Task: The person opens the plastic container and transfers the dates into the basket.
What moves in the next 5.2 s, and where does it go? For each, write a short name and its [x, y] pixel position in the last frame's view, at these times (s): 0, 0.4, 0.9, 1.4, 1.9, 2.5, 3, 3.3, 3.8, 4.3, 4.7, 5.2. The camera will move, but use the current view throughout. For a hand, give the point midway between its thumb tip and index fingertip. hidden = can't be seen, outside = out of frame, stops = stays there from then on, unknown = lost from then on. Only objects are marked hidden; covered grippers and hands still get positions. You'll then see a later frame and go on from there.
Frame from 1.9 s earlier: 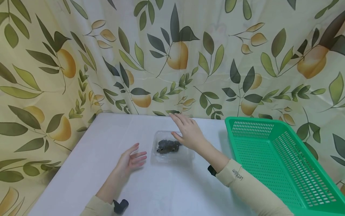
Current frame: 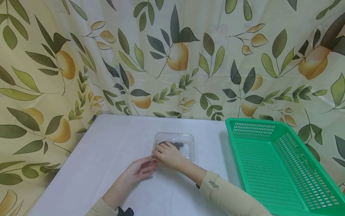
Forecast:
clear plastic clamshell container: [174, 149] [174, 149] [174, 149] [174, 149] [174, 149] [174, 148] [175, 146] [175, 145] [174, 142] [174, 139] stops
right hand: [160, 155] [160, 155] [160, 155] [160, 155] [160, 156] [161, 149] [166, 138] [171, 128] [178, 118] [184, 111] stops

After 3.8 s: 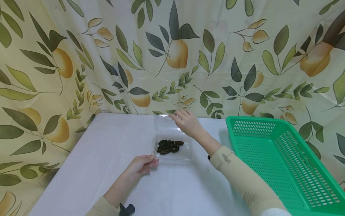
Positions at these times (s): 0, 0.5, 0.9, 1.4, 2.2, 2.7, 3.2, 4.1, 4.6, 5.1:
left hand: [162, 156] [162, 157] [162, 157] [162, 157] [161, 157] [162, 157] [155, 149] [159, 145] stops
right hand: [178, 117] [183, 110] [183, 108] [184, 108] [183, 112] [184, 112] [185, 111] [185, 134] [184, 144] [184, 145]

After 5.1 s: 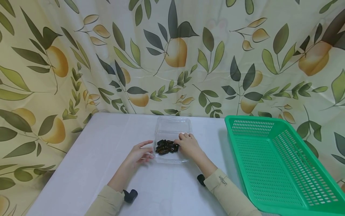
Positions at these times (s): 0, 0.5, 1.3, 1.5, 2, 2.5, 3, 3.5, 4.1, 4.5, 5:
dark brown date: hidden hidden hidden [177, 142] [186, 138] [205, 141] [227, 148] [245, 156] [253, 162] [252, 166] [250, 172]
right hand: [183, 145] [183, 149] [182, 146] [182, 144] [192, 139] [211, 144] [232, 150] [250, 157] [255, 162] [254, 165] [255, 172]

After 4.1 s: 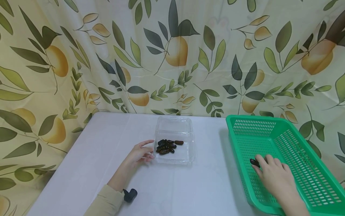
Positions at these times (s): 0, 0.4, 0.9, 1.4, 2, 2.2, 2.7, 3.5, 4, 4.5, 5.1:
dark brown date: [255, 163] [253, 166] [252, 172] hidden hidden hidden hidden [250, 179] stops
right hand: [257, 163] [256, 166] [257, 172] [257, 170] [248, 157] [240, 154] [219, 149] [194, 140] [187, 141] [186, 143] [186, 144]

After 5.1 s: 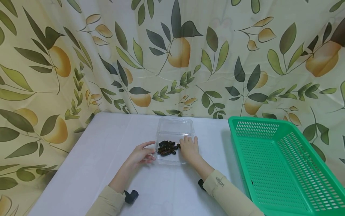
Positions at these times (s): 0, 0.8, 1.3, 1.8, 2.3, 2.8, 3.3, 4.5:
dark brown date: [180, 146] [178, 143] [179, 140] [189, 142] [205, 149] [229, 154] [250, 160] [265, 174]
right hand: [188, 145] [187, 143] [187, 140] [197, 144] [212, 151] [235, 156] [256, 163] [271, 173]

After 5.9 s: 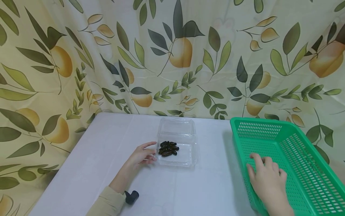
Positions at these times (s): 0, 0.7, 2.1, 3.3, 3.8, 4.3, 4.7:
dark brown date: hidden hidden hidden [173, 145] [173, 141] [185, 141] [202, 145]
right hand: [253, 162] [212, 149] [183, 147] [181, 146] [181, 142] [192, 144] [209, 147]

